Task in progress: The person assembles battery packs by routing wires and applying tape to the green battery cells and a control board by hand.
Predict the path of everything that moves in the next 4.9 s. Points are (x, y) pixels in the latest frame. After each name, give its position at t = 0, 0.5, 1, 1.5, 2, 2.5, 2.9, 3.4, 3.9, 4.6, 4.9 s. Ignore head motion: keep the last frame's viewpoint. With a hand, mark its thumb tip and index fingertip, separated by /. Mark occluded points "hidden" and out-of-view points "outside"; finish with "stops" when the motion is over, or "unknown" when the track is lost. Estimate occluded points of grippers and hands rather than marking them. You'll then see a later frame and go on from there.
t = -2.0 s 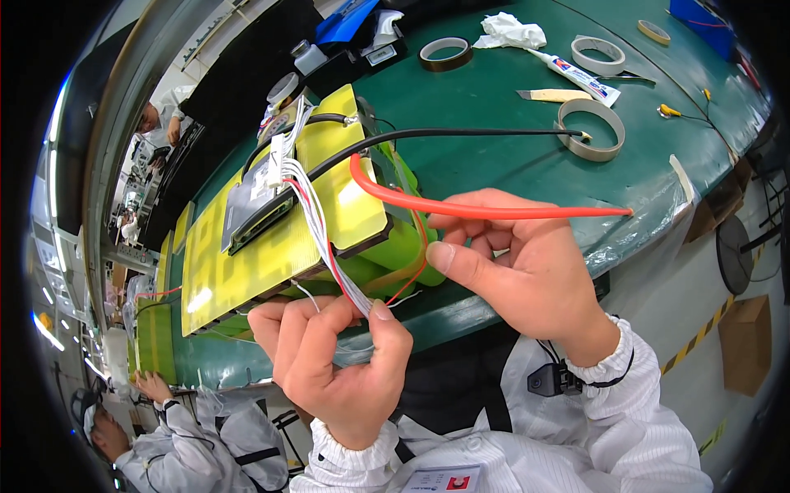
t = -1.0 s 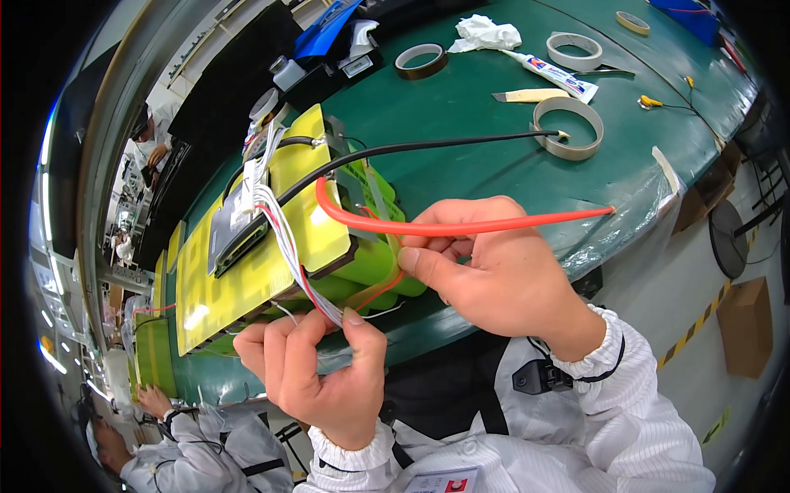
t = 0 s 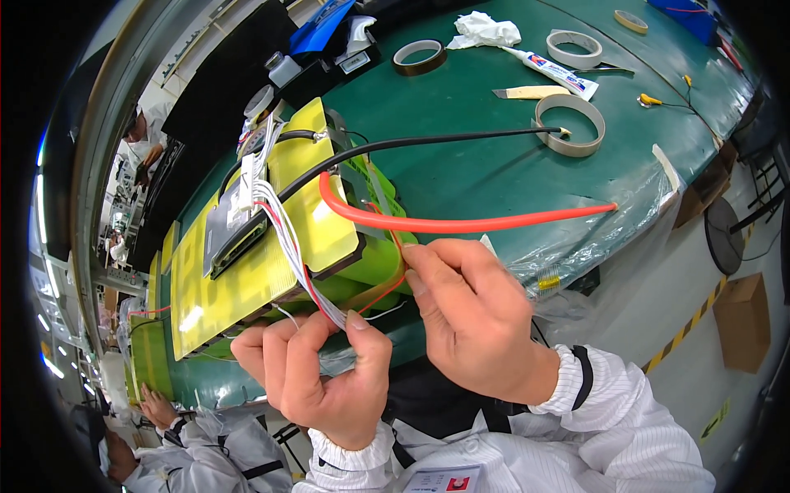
bundle of thin white wires: (304, 277) (331, 273) (349, 272) (358, 270) (396, 262) (415, 254) (413, 257) (417, 257) (406, 252) (372, 283) (369, 273)
thin red wire: (405, 271) (412, 264) (418, 262) (418, 261) (429, 258) (432, 261) (410, 279) (410, 285) (413, 286) (432, 276) (436, 266)
left hand: (343, 324)/(333, 318) (355, 317)/(342, 313) (364, 314)/(351, 312) (380, 323)/(353, 312) (413, 335)/(383, 309) (418, 351)/(385, 322) (406, 356)/(384, 331) (405, 355)/(387, 330) (402, 338)/(395, 324) (351, 305)/(290, 318) (359, 302)/(274, 300)
right hand: (416, 279)/(411, 248) (407, 290)/(418, 246) (400, 291)/(421, 242) (393, 294)/(417, 240) (401, 288)/(427, 241) (412, 283)/(442, 236) (425, 288)/(407, 276) (424, 295)/(402, 278) (431, 304)/(402, 278) (441, 316)/(406, 286) (449, 318)/(412, 286)

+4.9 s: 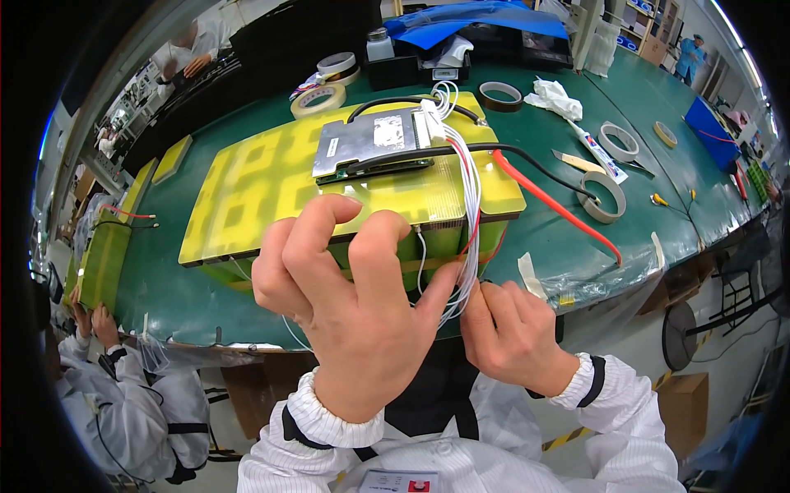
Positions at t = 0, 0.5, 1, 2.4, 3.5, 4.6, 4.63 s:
bundle of thin white wires: (472, 240) (472, 242) (463, 227) (444, 217) (457, 225) stops
thin red wire: (486, 264) (493, 255) (499, 240) (481, 236) (470, 251) stops
left hand: (423, 269)/(390, 228) (420, 271)/(395, 216) (398, 269)/(386, 199) (409, 265)/(393, 202) (404, 261)/(398, 183) (417, 262)/(405, 177) (416, 262)/(406, 177)
right hand: (478, 313)/(467, 272) (493, 263)/(501, 246) (498, 253)/(498, 257) (487, 241)/(483, 239) (482, 236)/(473, 231) (467, 277)/(474, 240) (466, 276)/(473, 240)

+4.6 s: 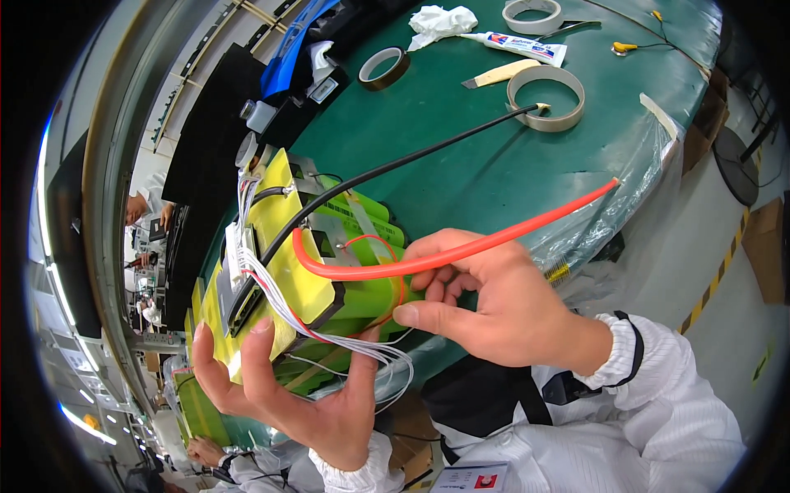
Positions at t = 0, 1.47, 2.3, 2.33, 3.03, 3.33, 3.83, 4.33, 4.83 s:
bundle of thin white wires: (311, 333) (315, 329) (314, 332) (315, 330) (328, 332) (328, 332) (400, 282) (366, 301) (364, 295)
thin red wire: (401, 290) (401, 281) (397, 287) (398, 286) (391, 310) stops
left hand: (362, 328)/(253, 322) (370, 309)/(240, 298) (366, 312)/(248, 296) (366, 313)/(249, 296) (353, 348)/(233, 353) (312, 433)/(262, 445) (392, 419)/(375, 416) (330, 429)/(316, 427) (289, 403)/(268, 404)
right hand: (408, 322)/(405, 272) (399, 299)/(401, 280) (436, 347)/(405, 278) (438, 346)/(406, 276) (466, 330)/(435, 263) (486, 329)/(471, 292) (472, 306)/(458, 295) (423, 374)/(386, 368) (351, 402)/(328, 395)

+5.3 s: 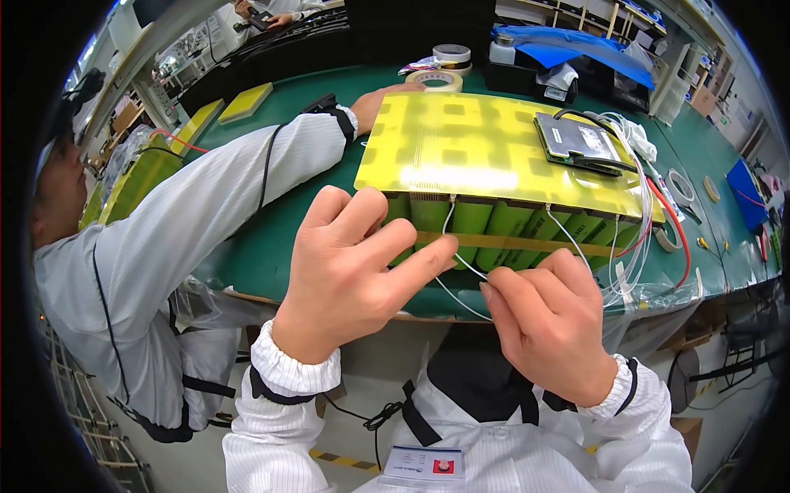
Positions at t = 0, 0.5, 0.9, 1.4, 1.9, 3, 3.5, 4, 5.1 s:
bundle of thin white wires: (643, 234) (645, 236) (645, 236) (650, 234) (644, 241) (600, 237) (614, 243) (614, 237) (607, 230)
small amber tape roll: (711, 189) (711, 189) (711, 189) (711, 189) (711, 189) (711, 189) (711, 189) (711, 189) (672, 158)
left hand: (419, 267)/(441, 241) (417, 271)/(443, 240) (433, 259)/(443, 240) (438, 252)/(439, 242) (432, 254)/(433, 243) (419, 256)/(420, 244) (433, 255)/(428, 244) (501, 284)/(514, 264) (449, 351)/(465, 343)
right hand: (506, 291)/(503, 276) (525, 291)/(526, 275) (527, 271)/(538, 262) (533, 259)/(544, 253) (606, 325)/(617, 332) (610, 284)/(613, 267) (628, 266)/(633, 259) (625, 256)/(629, 250) (682, 173)/(684, 171)

